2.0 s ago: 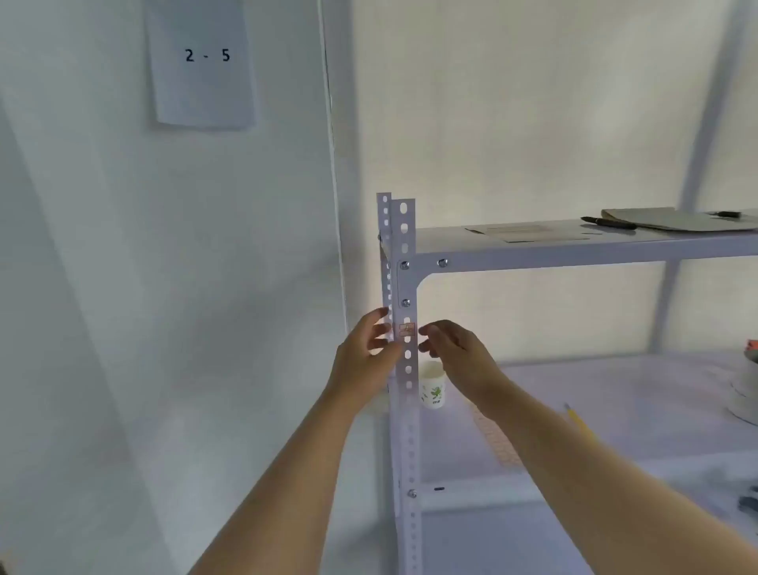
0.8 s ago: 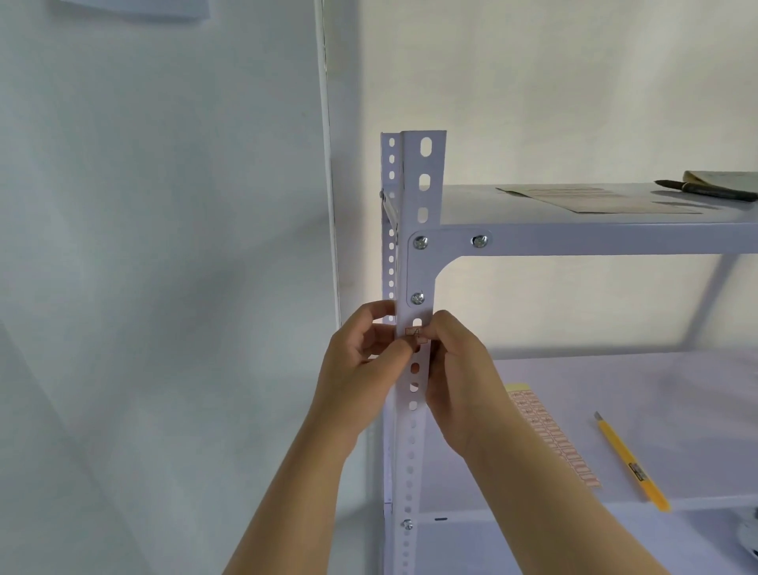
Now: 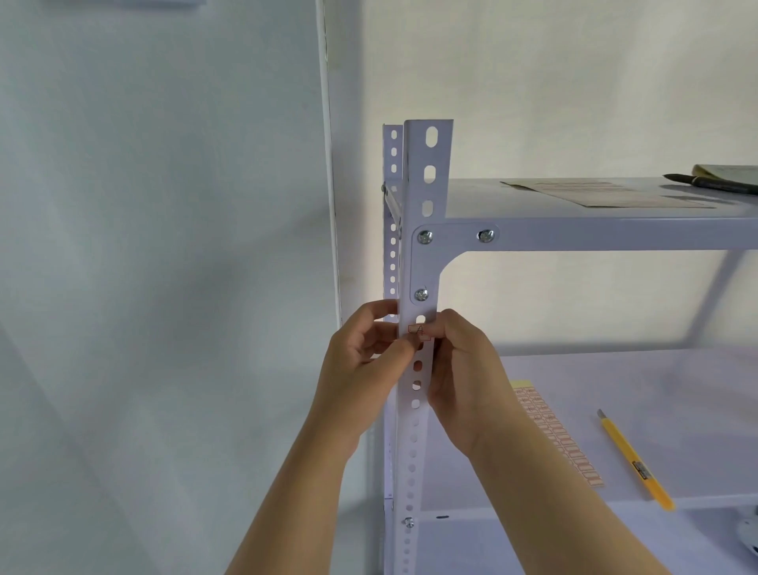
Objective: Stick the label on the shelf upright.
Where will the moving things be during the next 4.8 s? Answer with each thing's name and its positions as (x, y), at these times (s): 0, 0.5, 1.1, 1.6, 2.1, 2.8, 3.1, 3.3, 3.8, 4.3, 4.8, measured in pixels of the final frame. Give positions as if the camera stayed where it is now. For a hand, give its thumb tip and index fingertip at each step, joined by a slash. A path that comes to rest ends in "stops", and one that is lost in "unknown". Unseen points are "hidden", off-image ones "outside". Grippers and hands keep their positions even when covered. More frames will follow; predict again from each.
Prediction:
small red-bordered label: (418, 331) (418, 331) (418, 331) (418, 331) (418, 331) (418, 331) (419, 329) (418, 330) (420, 338) (420, 343) (452, 360)
left hand: (412, 334)/(417, 308) (414, 333)/(416, 310) (416, 331)/(416, 309) (417, 333)/(416, 311) (417, 332)/(416, 310) (416, 333)/(416, 308) (416, 333)/(415, 310) (415, 335)/(414, 310) (415, 338)/(415, 307) (407, 339)/(410, 306) (394, 334)/(391, 312)
right hand: (417, 331)/(398, 331) (418, 332)/(396, 333) (423, 332)/(399, 328) (421, 337)/(398, 342) (435, 332)/(432, 326) (432, 324)/(438, 330) (435, 326)/(437, 317) (436, 328)/(435, 332) (431, 338)/(433, 344) (431, 349)/(433, 353) (458, 360)/(468, 374)

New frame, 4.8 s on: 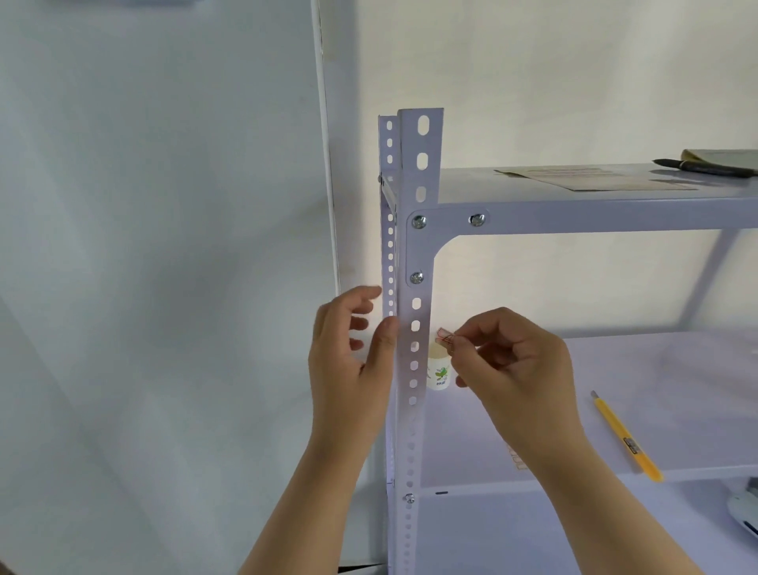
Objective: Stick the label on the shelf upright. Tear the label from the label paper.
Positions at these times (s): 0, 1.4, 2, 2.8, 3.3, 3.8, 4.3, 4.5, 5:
small red-bordered label: (445, 338) (475, 363) (482, 369) (479, 376) (550, 358) hidden hidden hidden hidden
sheet of red-bordered labels: (518, 458) (518, 458) (518, 458) (518, 458) (518, 458) (518, 458) (518, 458) (518, 458) (589, 380)
left hand: (391, 315)/(387, 294) (466, 367)/(471, 349) (469, 367)/(475, 370) (468, 379)/(488, 377) (540, 367)/(555, 359) (449, 331)/(456, 333) (445, 329)/(454, 327) (492, 359)/(498, 356) (515, 397)/(494, 371)
right hand: (450, 338)/(459, 349) (483, 375)/(474, 365) (489, 371)/(487, 376) (495, 390)/(487, 372) (559, 363)/(561, 367) (553, 362)/(544, 355) (572, 372)/(557, 366) (568, 380)/(558, 370) (553, 388)/(553, 370)

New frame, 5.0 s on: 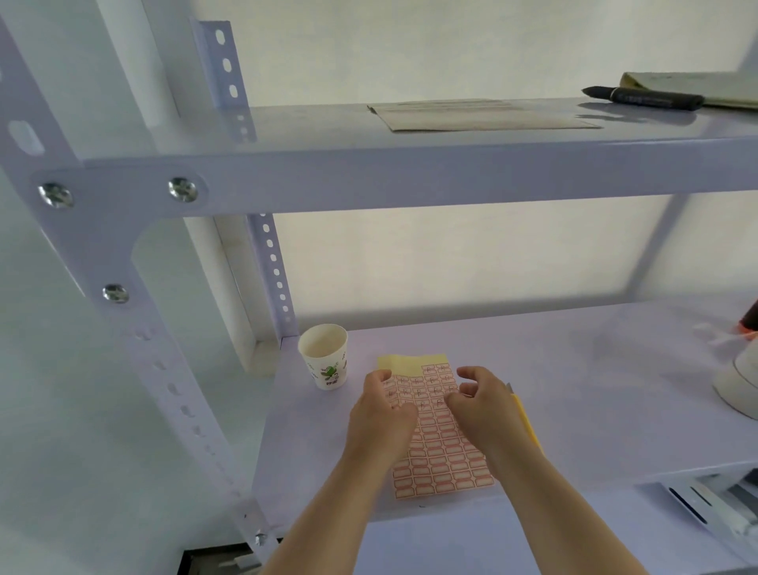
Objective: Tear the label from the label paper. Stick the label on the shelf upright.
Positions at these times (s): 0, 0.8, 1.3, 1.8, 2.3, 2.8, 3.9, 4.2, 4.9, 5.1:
small red-bordered label: (434, 369) (450, 348) (466, 332) (464, 340) (464, 334) (474, 345) (503, 359) (492, 386) outside outside
sheet of red-bordered labels: (435, 427) (439, 419) (457, 421) (461, 422) (447, 415) (426, 429) (434, 450) stops
left hand: (406, 403)/(390, 369) (430, 398)/(418, 362) (445, 345)/(450, 336) (451, 340)/(462, 337) (439, 341)/(444, 335) (421, 354)/(414, 353) (487, 365)/(510, 355) (476, 392)/(487, 382) outside outside
right hand: (453, 390)/(460, 364) (468, 351)/(464, 336) (462, 348)/(464, 338) (462, 350)/(466, 352) (469, 345)/(462, 349) (484, 342)/(480, 350) (509, 360)/(503, 369) (514, 410)/(486, 401) outside outside

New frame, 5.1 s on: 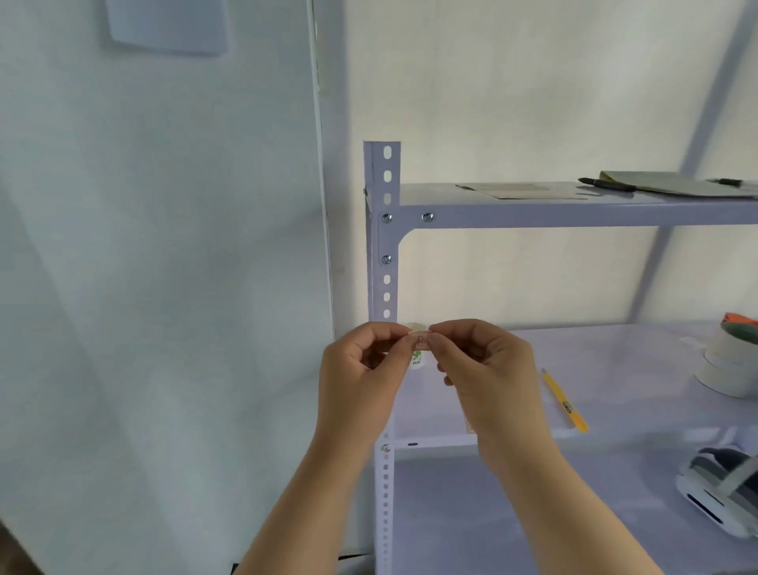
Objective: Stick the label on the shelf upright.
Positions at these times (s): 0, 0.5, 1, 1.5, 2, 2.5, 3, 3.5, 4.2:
small red-bordered label: (420, 340) (411, 303) (388, 293) stops
left hand: (407, 339)/(414, 337) (400, 299)/(407, 298) (377, 293)/(378, 283) (376, 292)/(379, 283) (377, 294)/(379, 285) (381, 289)/(380, 284) (380, 285)/(369, 272) (381, 284)/(371, 264) (379, 290)/(373, 263)
right hand: (432, 337)/(428, 335) (420, 299)/(417, 303) (398, 290)/(394, 289) (393, 288)/(387, 281) (393, 290)/(390, 283) (392, 290)/(392, 285) (391, 286)/(404, 276) (389, 287)/(399, 272) (383, 292)/(393, 286)

